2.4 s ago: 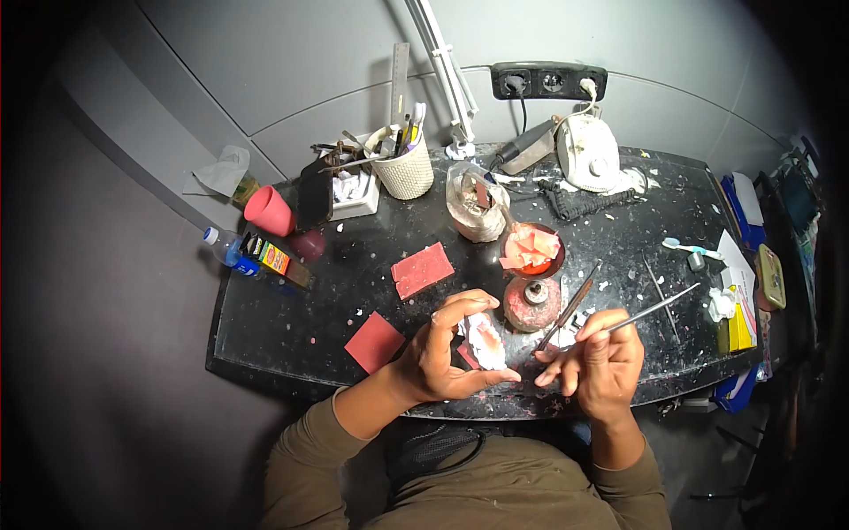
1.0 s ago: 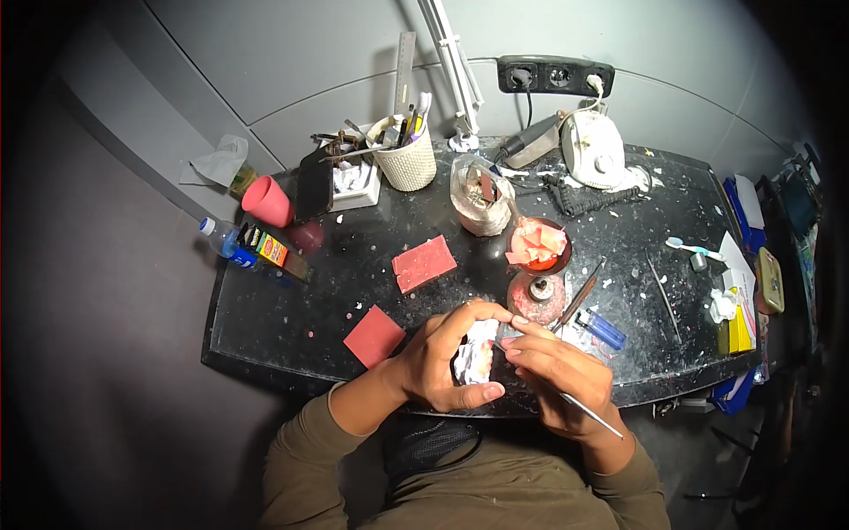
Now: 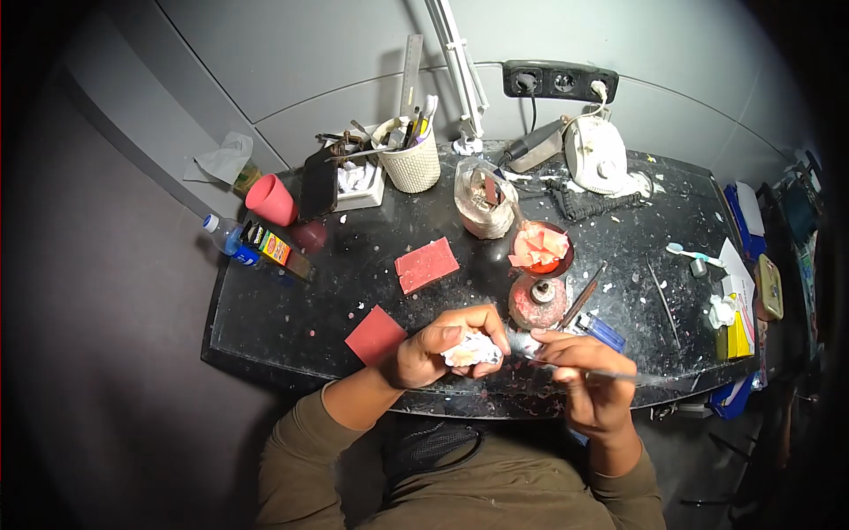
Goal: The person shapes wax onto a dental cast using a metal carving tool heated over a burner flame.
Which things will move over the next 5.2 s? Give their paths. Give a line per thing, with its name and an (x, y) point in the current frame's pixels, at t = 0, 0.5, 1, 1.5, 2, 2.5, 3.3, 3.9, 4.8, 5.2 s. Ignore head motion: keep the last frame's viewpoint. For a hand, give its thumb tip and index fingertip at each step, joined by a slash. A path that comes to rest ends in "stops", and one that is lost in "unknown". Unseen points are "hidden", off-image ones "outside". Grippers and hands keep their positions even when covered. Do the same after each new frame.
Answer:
white dental cast with pink wax: (471, 350) (467, 352) (465, 357) (467, 344) (492, 350) stops
thin metal carving tool: (590, 372) (541, 413) (541, 416) (577, 382) (584, 389) (571, 390) (570, 383) (574, 387) (583, 370) (579, 364)
left hand: (455, 340)/(504, 347) (461, 343)/(496, 354) (463, 330)/(490, 359) (464, 312)/(498, 349) (498, 406)/(512, 309) (500, 404)/(511, 309) stops
right hand: (559, 367)/(559, 360) (505, 392)/(496, 368) (506, 388)/(498, 368) (539, 363)/(536, 349) (545, 364)/(540, 353) (540, 369)/(525, 356) (531, 368)/(521, 354) (536, 370)/(523, 360) (537, 365)/(527, 360) (538, 360)/(530, 355)

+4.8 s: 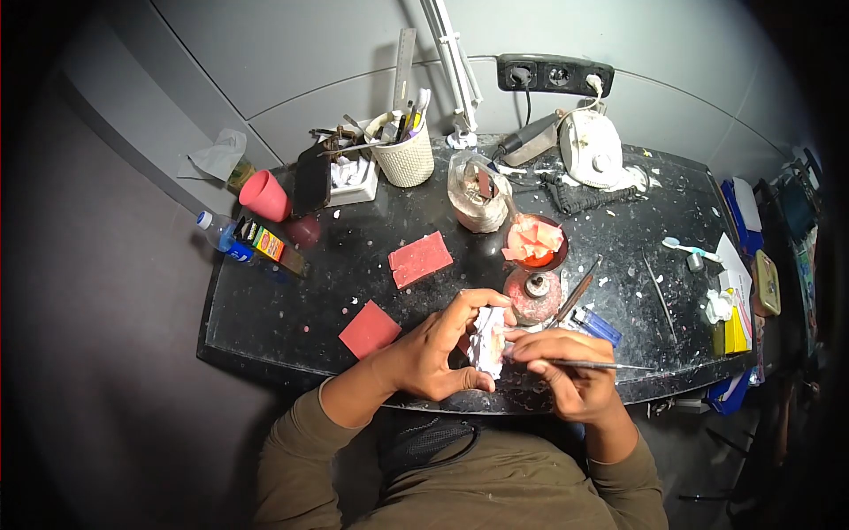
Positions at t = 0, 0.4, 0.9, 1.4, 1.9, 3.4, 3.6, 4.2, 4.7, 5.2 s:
thin metal carving tool: (578, 364) (574, 359) (573, 356) (608, 345) (579, 366) (567, 397) (559, 400) (556, 400) (556, 398) (567, 390)
left hand: (494, 393)/(503, 301) (494, 393)/(504, 301) (497, 389)/(506, 302) (494, 391)/(506, 300) (493, 396)/(510, 315) (487, 386)/(513, 316) (486, 390)/(513, 318) (490, 388)/(512, 317) (490, 383)/(510, 317) (486, 384)/(516, 320)
right hand: (531, 359)/(521, 354) (532, 354)/(524, 349) (532, 351)/(523, 346) (562, 347)/(554, 350) (535, 358)/(530, 345) (532, 366)/(528, 351) (523, 373)/(517, 355) (520, 369)/(517, 349) (518, 365)/(518, 346) (527, 365)/(523, 351)

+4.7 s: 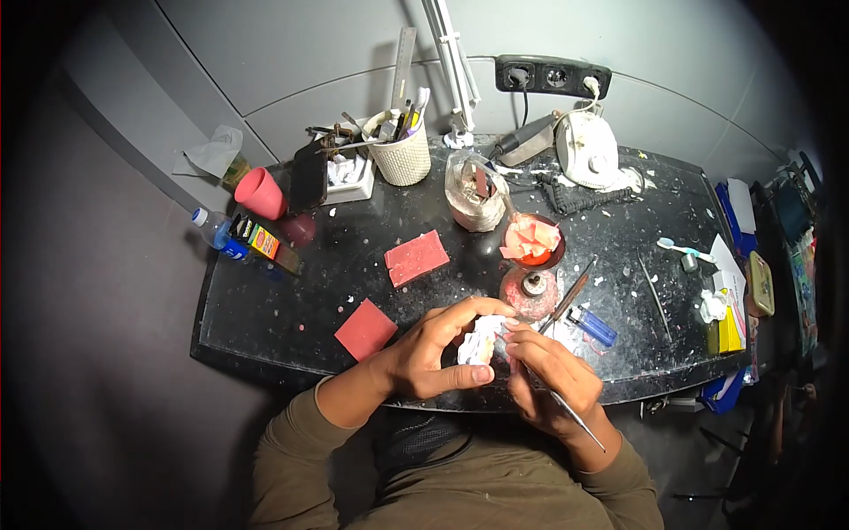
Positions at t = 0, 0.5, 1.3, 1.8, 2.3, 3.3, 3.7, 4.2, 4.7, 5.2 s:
thin metal carving tool: (554, 395) (566, 387) (557, 391) (556, 392) (544, 403) (569, 376) (561, 381) (563, 376) (579, 396) (546, 401)
left hand: (489, 381)/(508, 315) (485, 382)/(514, 319) (470, 372)/(514, 325) (460, 374)/(515, 322) (466, 360)/(517, 324) (501, 390)/(497, 297) (501, 389)/(495, 297) (500, 390)/(495, 296) (462, 370)/(495, 307) (461, 366)/(489, 313)
right hand: (516, 363)/(517, 343) (525, 363)/(522, 348) (520, 370)/(514, 351) (516, 376)/(510, 357) (513, 378)/(502, 358) (523, 349)/(523, 334) (516, 346)/(517, 330) (516, 348)/(517, 334) (529, 370)/(530, 353) (518, 369)/(501, 351)

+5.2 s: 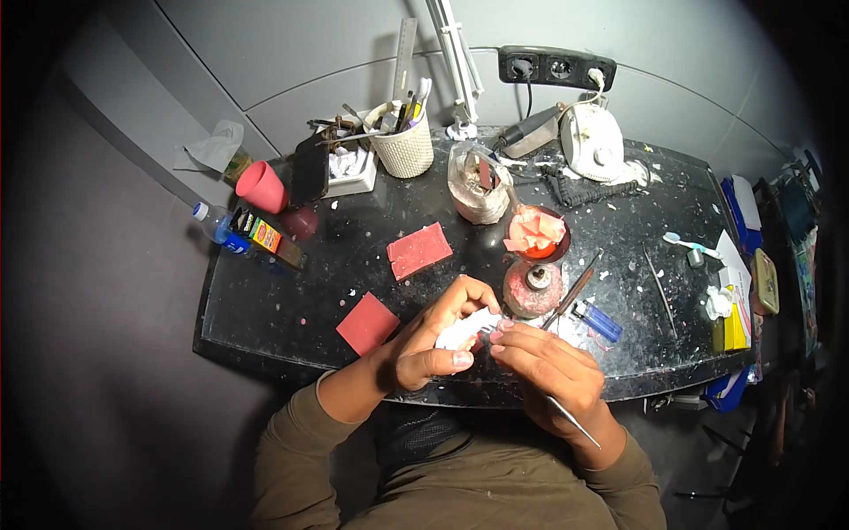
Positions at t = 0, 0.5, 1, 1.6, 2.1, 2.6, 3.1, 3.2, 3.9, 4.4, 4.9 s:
white dental cast with pink wax: (466, 330) (464, 329) (467, 327) (466, 331) (467, 331) (472, 334) (485, 334) (486, 334) (486, 325) (490, 332) (476, 320)
thin metal carving tool: (549, 397) (543, 399) (542, 396) (543, 400) (546, 394) (548, 390) (590, 356) (583, 357) (631, 337) (594, 361) (532, 411)
left hand: (463, 361)/(492, 307) (465, 361)/(489, 301) (467, 363)/(487, 300) (458, 340)/(493, 320) (461, 335)/(494, 324) (472, 339)/(501, 327) (491, 389)/(489, 294) (495, 393)/(485, 292) (495, 387)/(482, 272) (499, 390)/(493, 282) (513, 346)/(462, 304)
right hand: (521, 365)/(504, 346) (509, 359)/(503, 346) (511, 359)/(506, 341) (513, 366)/(503, 350) (517, 360)/(504, 350) (514, 369)/(501, 348) (534, 343)/(538, 333) (528, 341)/(532, 330) (568, 341)/(565, 339) (543, 346)/(547, 327) (514, 354)/(508, 336)

